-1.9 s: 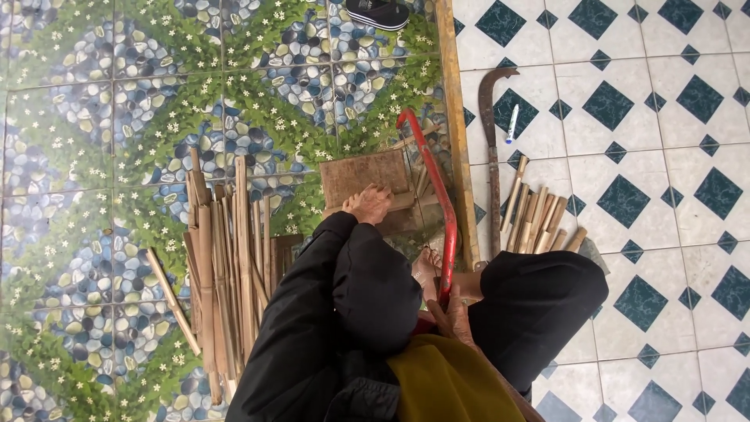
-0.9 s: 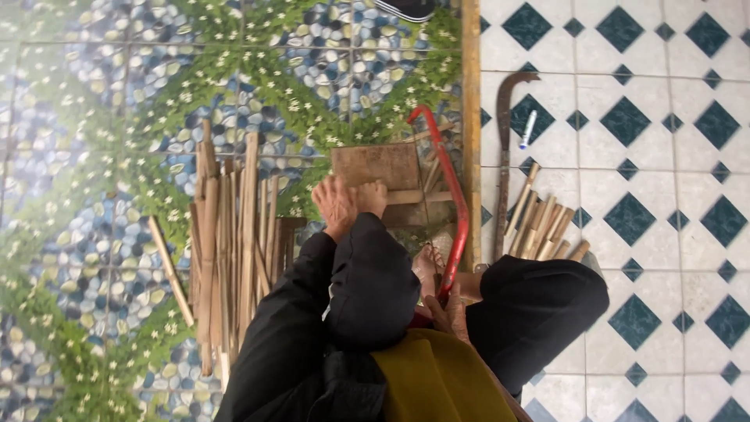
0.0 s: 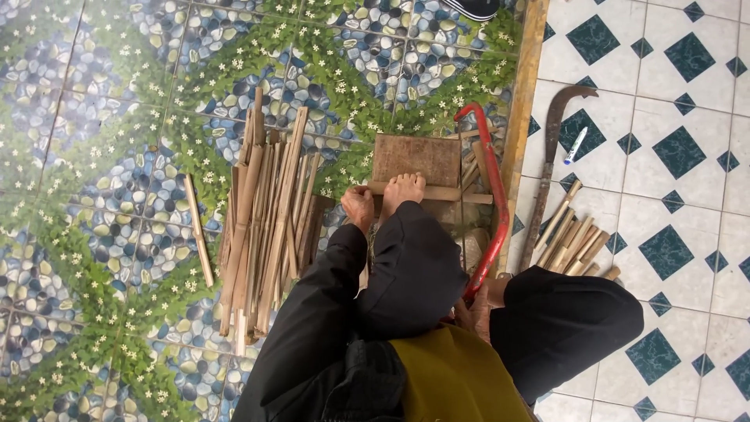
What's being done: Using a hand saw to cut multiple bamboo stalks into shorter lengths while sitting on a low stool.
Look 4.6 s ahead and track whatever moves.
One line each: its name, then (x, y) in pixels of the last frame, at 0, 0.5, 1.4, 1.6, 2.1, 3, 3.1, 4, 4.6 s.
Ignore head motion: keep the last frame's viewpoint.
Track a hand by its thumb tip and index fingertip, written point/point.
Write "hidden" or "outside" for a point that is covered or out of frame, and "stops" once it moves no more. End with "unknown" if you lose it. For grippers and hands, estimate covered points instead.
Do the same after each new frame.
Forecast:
red bow saw: (500, 197) (496, 201) (495, 204) (523, 201) (530, 200) (583, 129) (550, 124) (563, 142) (560, 149)
left hand: (367, 190)/(368, 188) (367, 190)/(368, 190) (413, 189)/(415, 180) (374, 190)/(373, 187) (420, 186)/(420, 177) (379, 188)/(379, 185) (418, 188)/(419, 179) (371, 192)/(372, 188) (373, 192)/(373, 190)
right hand: (440, 293)/(470, 280) (446, 296)/(476, 282) (443, 297)/(467, 285) (469, 289)/(487, 284) (486, 283)/(503, 275) (525, 261)/(529, 270) (520, 261)/(530, 272) (528, 251)/(532, 264) (527, 252)/(526, 268)

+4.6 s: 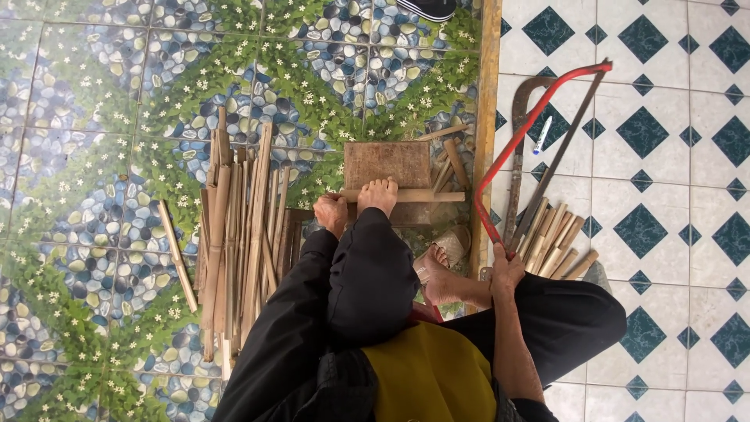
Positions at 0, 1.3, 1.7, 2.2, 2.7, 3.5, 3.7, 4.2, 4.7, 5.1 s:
red bow saw: (517, 138) (492, 145) (491, 146) (491, 147) (493, 148) (539, 128) (516, 145) (489, 190) (486, 199) (487, 200)
right hand: (498, 242)/(499, 258) (492, 246)/(494, 259) (489, 248)/(489, 261) (488, 248)/(489, 262) (485, 258)/(496, 263) (452, 283)/(462, 284) (458, 278)/(458, 279) (451, 297)/(452, 301) (446, 300)/(452, 303) (445, 301)/(451, 310)

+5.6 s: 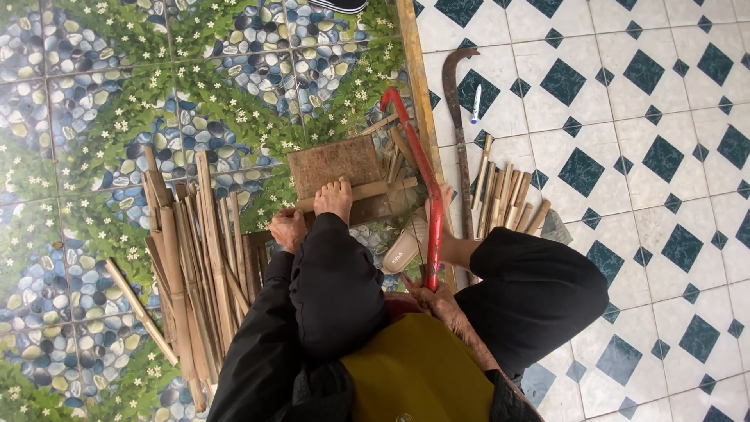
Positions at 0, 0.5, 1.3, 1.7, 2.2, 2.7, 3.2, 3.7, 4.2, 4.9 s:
red bow saw: (430, 183) (435, 187) (433, 187) (426, 189) (422, 189) (420, 164) (410, 141) (474, 125) (462, 169) (424, 183)
bamboo stalk: (357, 192) (361, 191) (360, 193) (361, 192) (358, 190) hidden hidden hidden (376, 193) (355, 195)
left hand: (344, 196)/(342, 179) (302, 211)/(301, 210) (300, 212)/(299, 211) (300, 210)/(301, 209) (344, 202)/(341, 179) (425, 236)/(423, 218) (435, 217)/(434, 205) (471, 219)/(461, 207) (371, 169)/(371, 180) (375, 191)/(382, 186)
right hand: (412, 290)/(417, 293) (412, 293)/(415, 293) (413, 292)/(416, 293) (414, 292)/(416, 293) (409, 292)/(412, 294) (406, 270)/(409, 271) (400, 254)/(409, 243) (432, 250)/(437, 244) (441, 264)/(437, 274) (416, 289)/(422, 287)

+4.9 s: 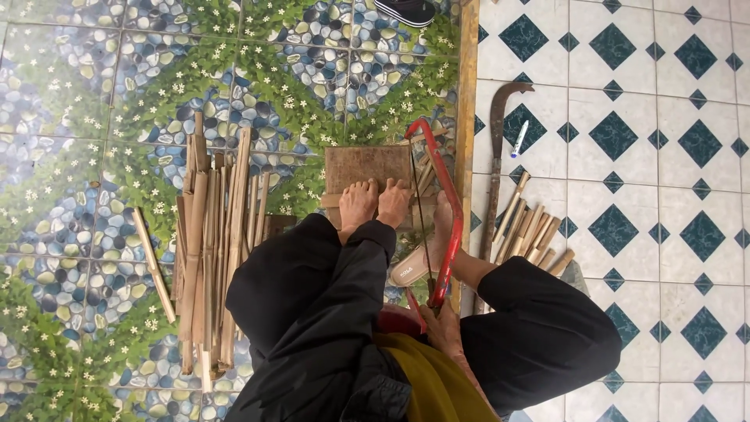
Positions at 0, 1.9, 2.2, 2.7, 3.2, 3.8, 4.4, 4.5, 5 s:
red bow saw: (454, 203) (445, 197) (443, 198) (443, 189) (443, 187) (444, 203) (451, 209) (448, 202) (449, 203)
right hand: (423, 305)/(429, 305) (416, 291)/(422, 296) (407, 295)/(419, 295) (405, 290)/(416, 279) (418, 267)/(423, 264) (404, 297)/(419, 290) (428, 227)/(429, 228) (416, 260)/(422, 258) (418, 265)/(422, 267)

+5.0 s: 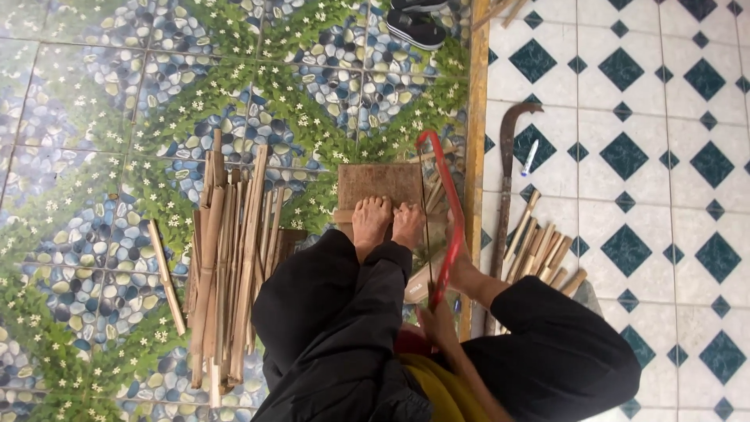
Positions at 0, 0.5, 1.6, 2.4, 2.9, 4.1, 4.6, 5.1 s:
red bow saw: (456, 211) (455, 211) (459, 199) (460, 200) (462, 204) (475, 222) (467, 218) (464, 211)
right hand: (425, 271)/(429, 274) (430, 272)/(435, 265) (419, 294)/(427, 280) (427, 297)/(431, 291) (430, 299)/(430, 292) (419, 312)/(433, 300) (427, 320)/(430, 317) (420, 299)/(426, 302)

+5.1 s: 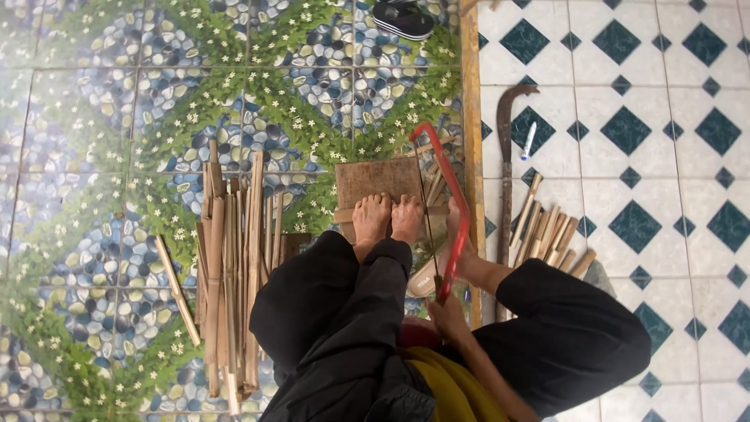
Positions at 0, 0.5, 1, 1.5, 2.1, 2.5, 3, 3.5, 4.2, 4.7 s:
red bow saw: (462, 204) (458, 197) (454, 191) (458, 190) (465, 194) (461, 190) (471, 197) (460, 196) (471, 222) (475, 226)
right hand: (425, 297)/(432, 299) (433, 281)/(445, 267) (437, 297)/(440, 274) (426, 290)/(429, 288) (431, 294)/(432, 295) (432, 292)/(433, 295) (437, 293)/(436, 292) (431, 292)/(434, 288) (435, 318)/(444, 292) (432, 326)/(434, 323)

